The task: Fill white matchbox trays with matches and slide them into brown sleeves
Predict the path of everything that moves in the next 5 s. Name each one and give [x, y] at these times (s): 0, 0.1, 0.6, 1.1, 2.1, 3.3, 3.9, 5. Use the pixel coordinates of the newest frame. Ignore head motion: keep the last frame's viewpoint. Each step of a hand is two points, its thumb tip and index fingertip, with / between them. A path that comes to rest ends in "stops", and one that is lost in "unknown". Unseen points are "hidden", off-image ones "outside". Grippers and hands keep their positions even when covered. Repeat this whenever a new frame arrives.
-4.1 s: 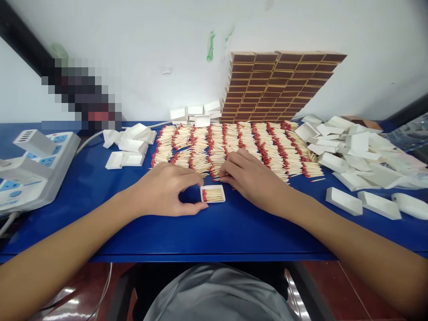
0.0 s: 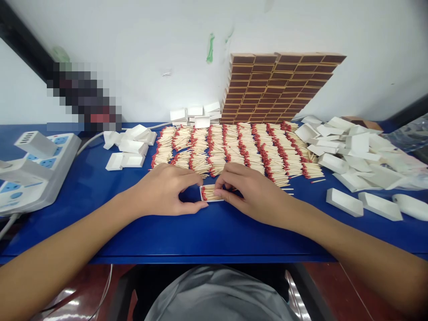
red-tipped match: hidden hidden hidden hidden hidden hidden [217, 177] [212, 191]
right hand: [218, 190]/[221, 193] [220, 182]/[221, 184] [222, 171]/[223, 176] [218, 185]/[219, 189] [222, 177]/[224, 181] [222, 175]/[221, 173] [222, 174]/[225, 179] [215, 190]/[213, 190]

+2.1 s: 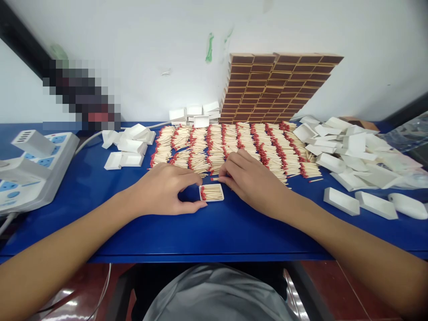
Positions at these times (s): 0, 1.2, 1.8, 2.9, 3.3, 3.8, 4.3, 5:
red-tipped match: hidden hidden [216, 177] [211, 190] hidden hidden hidden hidden
right hand: [220, 176]/[223, 180] [221, 174]/[220, 172] [221, 174]/[224, 178] [213, 189]/[212, 189] [213, 197]/[205, 199] [214, 192]/[210, 195] [214, 191]/[218, 193] [218, 192]/[219, 194]

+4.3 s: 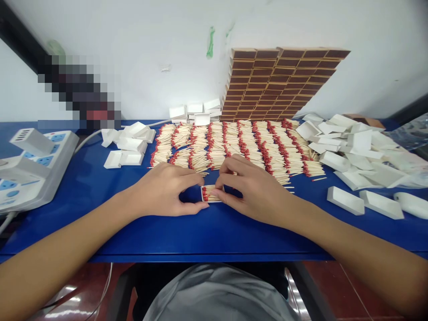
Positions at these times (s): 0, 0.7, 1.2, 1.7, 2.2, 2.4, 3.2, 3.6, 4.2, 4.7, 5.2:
red-tipped match: hidden hidden hidden hidden hidden hidden [220, 174] [219, 175] [212, 187] hidden hidden
right hand: [216, 190]/[219, 193] [219, 191]/[220, 194] [220, 190]/[222, 194] [217, 188]/[220, 190] [225, 173]/[220, 172] [225, 172]/[221, 173] [223, 172]/[225, 177] [222, 170]/[224, 178] [214, 185]/[217, 189] [218, 181]/[219, 183] [222, 170]/[220, 173]

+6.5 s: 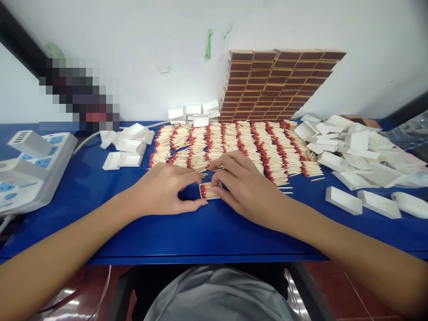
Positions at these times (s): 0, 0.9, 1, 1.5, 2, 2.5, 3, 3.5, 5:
red-tipped match: hidden hidden hidden hidden hidden hidden hidden [238, 190] [218, 182]
right hand: [214, 186]/[215, 189] [223, 171]/[216, 170] [223, 170]/[217, 171] [220, 170]/[219, 173] [216, 172]/[218, 176] [213, 182]/[212, 185] [220, 178]/[220, 182] [244, 189]/[245, 194] [224, 182]/[225, 183]

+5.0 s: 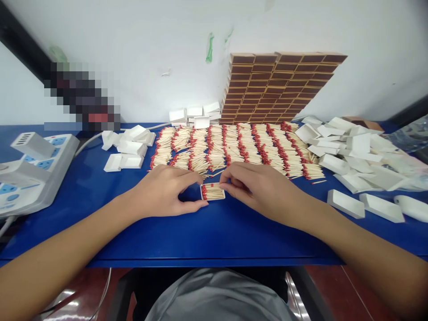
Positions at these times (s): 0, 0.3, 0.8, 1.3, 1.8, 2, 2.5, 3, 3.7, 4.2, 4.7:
white matchbox tray: [213, 192] [213, 192] [213, 193] [214, 195] [214, 195] [213, 196] [211, 196] [209, 191] [204, 171] [198, 159] [194, 151]
brown matchbox sleeve: [243, 57] [243, 57] [243, 57] [243, 57] [243, 57] [243, 57] [243, 57] [236, 54] [229, 74] [230, 178] [223, 149]
left hand: [205, 201]/[200, 187] [205, 202]/[200, 188] [203, 200]/[201, 186] [204, 204]/[201, 191] [203, 205]/[201, 191] [203, 207]/[203, 186] [201, 206]/[201, 193] [198, 205]/[201, 187] [193, 180]/[195, 167] [188, 168]/[189, 152] [187, 163]/[182, 151]
right hand: [224, 185]/[226, 186] [217, 192]/[219, 194] [231, 172]/[233, 175] [227, 172]/[228, 177] [226, 174]/[228, 181] [218, 192]/[219, 189] [213, 191]/[216, 190] [241, 41]/[239, 39] [233, 54]/[232, 68] [231, 173]/[224, 167] [218, 153]/[221, 135]

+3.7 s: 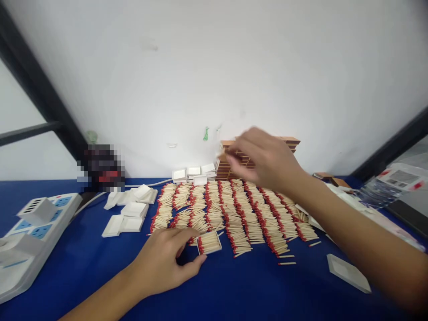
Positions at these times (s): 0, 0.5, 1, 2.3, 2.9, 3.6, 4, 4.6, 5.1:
white matchbox tray: [209, 243] [204, 232] [200, 223] [203, 230] [201, 236] hidden hidden hidden hidden
brown matchbox sleeve: [225, 155] [234, 247] [225, 215] [226, 222] [218, 227] [209, 245] [202, 226] [151, 176] [140, 182]
left hand: [199, 254]/[201, 238] [195, 242]/[196, 225] [195, 237]/[189, 222] [196, 244]/[196, 227] [203, 252]/[199, 227] [211, 268]/[205, 244] [192, 244]/[195, 224] [151, 182]/[148, 176] [140, 189]/[137, 181]
right hand: [229, 160]/[229, 162] [236, 250]/[230, 245] [224, 232]/[224, 213] [222, 244]/[222, 221] [222, 248]/[213, 216] [211, 284]/[208, 223] [223, 247]/[214, 218] [225, 242]/[217, 238] [227, 243]/[220, 243]

